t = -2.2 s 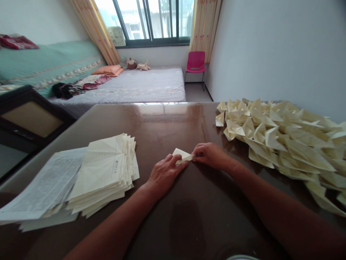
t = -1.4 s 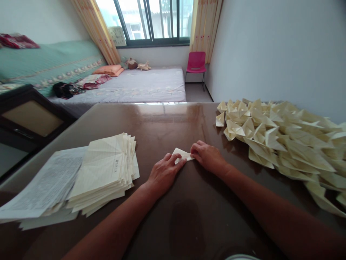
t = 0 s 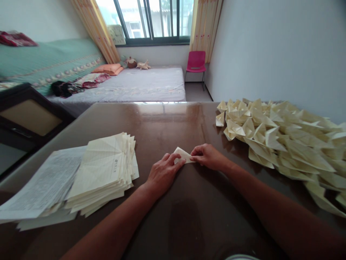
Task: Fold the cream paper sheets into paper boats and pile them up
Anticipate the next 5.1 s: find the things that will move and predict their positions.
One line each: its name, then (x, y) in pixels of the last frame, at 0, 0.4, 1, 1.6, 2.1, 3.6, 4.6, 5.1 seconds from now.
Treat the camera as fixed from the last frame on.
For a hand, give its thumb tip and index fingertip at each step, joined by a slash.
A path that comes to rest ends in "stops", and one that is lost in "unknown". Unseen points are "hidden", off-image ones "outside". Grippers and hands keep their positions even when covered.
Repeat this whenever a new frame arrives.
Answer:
folded cream paper: (183, 155) (183, 147) (180, 148) stops
left hand: (179, 168)/(186, 161) (170, 156)/(172, 146) (169, 153)/(166, 152) (164, 148)/(168, 151) (172, 154)/(174, 153) (169, 151)/(168, 152) (170, 151)/(171, 151) (169, 151)/(168, 159)
right hand: (191, 158)/(192, 160) (194, 147)/(196, 152) stops

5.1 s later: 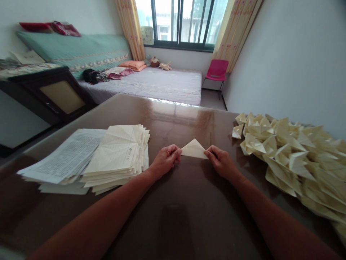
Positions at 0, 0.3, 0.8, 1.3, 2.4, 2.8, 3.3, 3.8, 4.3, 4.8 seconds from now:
folded cream paper: (194, 150) (193, 152) (192, 150) (192, 150) (191, 151) (195, 164) (194, 163) (192, 167) stops
left hand: (183, 150)/(180, 158) (183, 151)/(178, 161) (181, 149)/(175, 159) (182, 150)/(176, 161) (182, 151)/(182, 144) (191, 163)/(190, 159) (190, 161)/(191, 157) (189, 165)/(191, 153) (181, 164)/(185, 161) (186, 168)/(189, 169)
right hand: (206, 152)/(208, 159) (205, 153)/(207, 160) (204, 152)/(210, 161) (207, 151)/(212, 161) (204, 153)/(207, 160) (195, 171)/(190, 153) (197, 165)/(191, 149) (196, 164)/(189, 152) (202, 164)/(197, 163) (205, 165)/(200, 165)

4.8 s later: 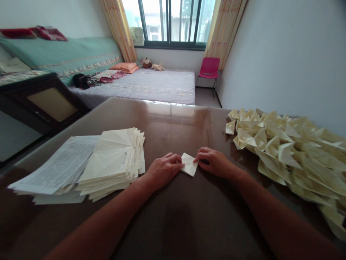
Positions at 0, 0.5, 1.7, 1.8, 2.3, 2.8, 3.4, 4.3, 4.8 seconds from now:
folded cream paper: (189, 165) (190, 166) (190, 170) (190, 169) (192, 167) (192, 169) (197, 176) (193, 177) (190, 182)
left hand: (182, 168)/(184, 168) (185, 168)/(188, 161) (191, 179)/(193, 160) (190, 181)/(194, 160) (189, 177)/(195, 168) (187, 177)/(196, 173) (191, 188)/(199, 185) (188, 187)/(191, 184) (185, 190)/(185, 188)
right hand: (200, 163)/(195, 164) (195, 164)/(195, 164) (190, 168)/(191, 168) (191, 168)/(192, 167) (195, 153)/(198, 155) (196, 151)/(198, 153) (196, 163)/(191, 159) (197, 171)/(189, 161) (197, 180)/(186, 169)

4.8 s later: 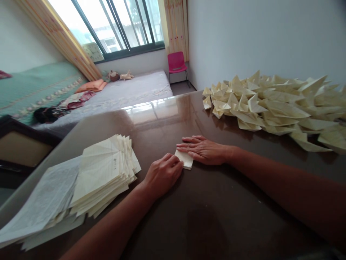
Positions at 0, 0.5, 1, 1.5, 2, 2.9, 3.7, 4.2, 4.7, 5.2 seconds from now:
folded cream paper: (184, 160) (184, 157) (183, 157) (184, 158) (184, 158) (185, 160) (183, 160) (178, 148) (184, 157) (181, 154)
left hand: (182, 167)/(182, 166) (180, 163)/(181, 162) (175, 157)/(176, 150) (175, 160)/(180, 153) (179, 162)/(179, 154) (179, 162)/(176, 165) (177, 158)/(177, 148) (176, 154)/(172, 153) (181, 165)/(183, 164) (174, 157)/(177, 150)
right hand: (190, 155)/(177, 150) (191, 157)/(186, 157) (185, 150)/(185, 150) (185, 149)/(185, 149) (189, 162)/(183, 163) (187, 156)/(192, 152) (184, 154)/(185, 153) (183, 156)/(184, 151) (191, 161)/(191, 159) (186, 152)/(185, 152)

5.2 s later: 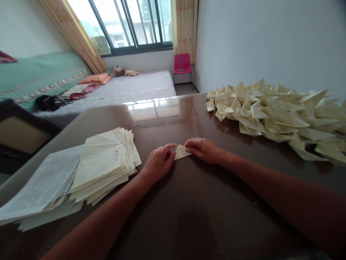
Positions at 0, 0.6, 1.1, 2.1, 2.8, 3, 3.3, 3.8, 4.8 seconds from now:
left hand: (175, 154)/(178, 147) (176, 156)/(182, 148) (175, 162)/(181, 154) (176, 160)/(172, 162) (180, 157)/(179, 149) (180, 156)/(181, 147) (180, 157)/(182, 144) (180, 161)/(184, 142) (174, 158)/(176, 158)
right hand: (187, 150)/(186, 150) (186, 150)/(182, 148) (189, 155)/(181, 149) (193, 148)/(187, 144) (185, 156)/(180, 146) (183, 159)/(177, 151) (182, 160)/(176, 151) (184, 157)/(180, 152) (188, 156)/(184, 158)

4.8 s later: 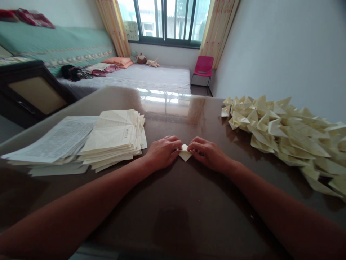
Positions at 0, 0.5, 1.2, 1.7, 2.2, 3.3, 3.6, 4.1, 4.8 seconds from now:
folded cream paper: (185, 152) (186, 153) (184, 152) (185, 152) (186, 151) (188, 152) (188, 152) (186, 142) (189, 141)
left hand: (180, 151)/(181, 151) (180, 157)/(185, 157) (178, 161)/(184, 160) (180, 163)/(187, 158) (182, 165)/(184, 161) (186, 149)/(185, 150) (186, 148)/(184, 151) (180, 137)/(176, 139) (186, 149)/(180, 147)
right hand: (194, 153)/(189, 153) (197, 159)/(187, 157) (200, 156)/(184, 157) (194, 155)/(184, 146) (189, 153)/(185, 143) (192, 148)/(191, 150) (193, 148)/(192, 151) (198, 137)/(199, 139) (199, 137)/(201, 138)

